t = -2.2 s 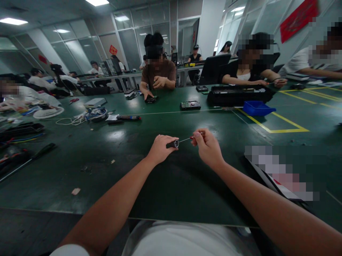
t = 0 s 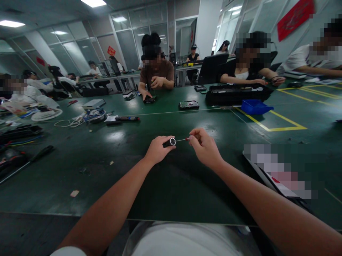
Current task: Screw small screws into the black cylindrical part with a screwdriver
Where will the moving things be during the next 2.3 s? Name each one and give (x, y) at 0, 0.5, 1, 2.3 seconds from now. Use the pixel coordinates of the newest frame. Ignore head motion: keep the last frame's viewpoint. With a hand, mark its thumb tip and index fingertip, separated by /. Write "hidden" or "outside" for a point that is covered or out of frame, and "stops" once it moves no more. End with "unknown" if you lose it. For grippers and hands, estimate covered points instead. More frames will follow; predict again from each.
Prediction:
left hand: (175, 147)/(175, 138) (175, 148)/(176, 139) (175, 149)/(177, 141) (176, 150)/(175, 148)
right hand: (190, 136)/(189, 135) (197, 128)/(194, 133) (193, 132)/(191, 136) (194, 132)/(192, 137)

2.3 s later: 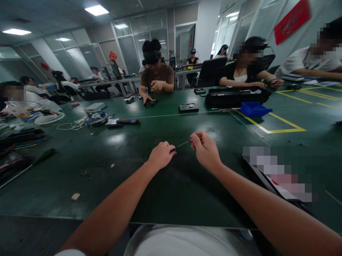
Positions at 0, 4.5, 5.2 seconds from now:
black cylindrical part with silver rim: (172, 150) (57, 156) (171, 147)
left hand: (176, 152)/(175, 150) (58, 149)/(55, 148) (170, 148)/(177, 146)

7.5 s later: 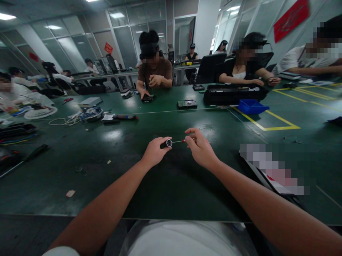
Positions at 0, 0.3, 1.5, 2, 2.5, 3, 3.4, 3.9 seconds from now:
right hand: (186, 136)/(185, 134) (192, 130)/(191, 134) (185, 137)/(183, 140) (187, 135)/(182, 138) (193, 129)/(191, 135) (188, 133)/(187, 135) (183, 136)/(186, 140) (185, 136)/(183, 140)

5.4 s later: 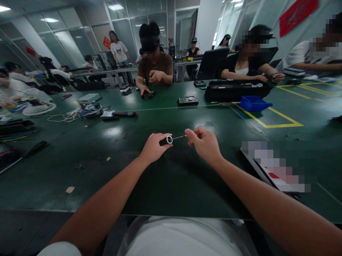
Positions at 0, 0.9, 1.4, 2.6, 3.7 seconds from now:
black cylindrical part with silver rim: (166, 141) (165, 141) (165, 139) (171, 136) hidden
small red-handled screwdriver: (185, 136) (184, 138) (188, 135) (192, 130) (190, 132)
left hand: (171, 145)/(172, 135) (170, 144)/(171, 135) (169, 143)/(171, 134) (176, 140)/(173, 138) unknown
right hand: (185, 131)/(189, 139) (187, 133)/(184, 133) (193, 127)/(192, 133) (199, 125)/(196, 127) (196, 126)/(192, 129)

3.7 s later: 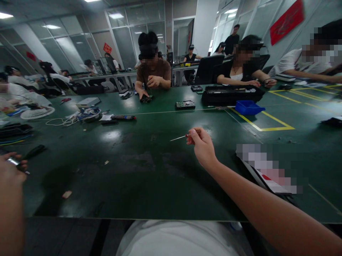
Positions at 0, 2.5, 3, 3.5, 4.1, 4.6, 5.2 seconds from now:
black cylindrical part with silver rim: hidden hidden hidden (31, 162) (137, 134) (166, 145) (164, 143)
right hand: (191, 130)/(189, 133) (188, 131)/(186, 135) (188, 131)/(186, 135) (188, 131)/(186, 135) (192, 129)/(189, 132) (187, 132)/(186, 135) (180, 138)/(183, 142)

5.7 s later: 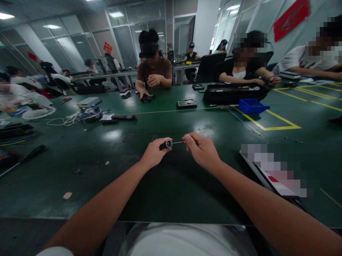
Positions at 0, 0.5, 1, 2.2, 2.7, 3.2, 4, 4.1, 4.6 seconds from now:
right hand: (185, 137)/(182, 141) (187, 136)/(181, 137) (190, 130)/(188, 135) (185, 139)/(183, 140) (184, 139)/(180, 136) (184, 139)/(184, 136) (187, 133)/(185, 135) stops

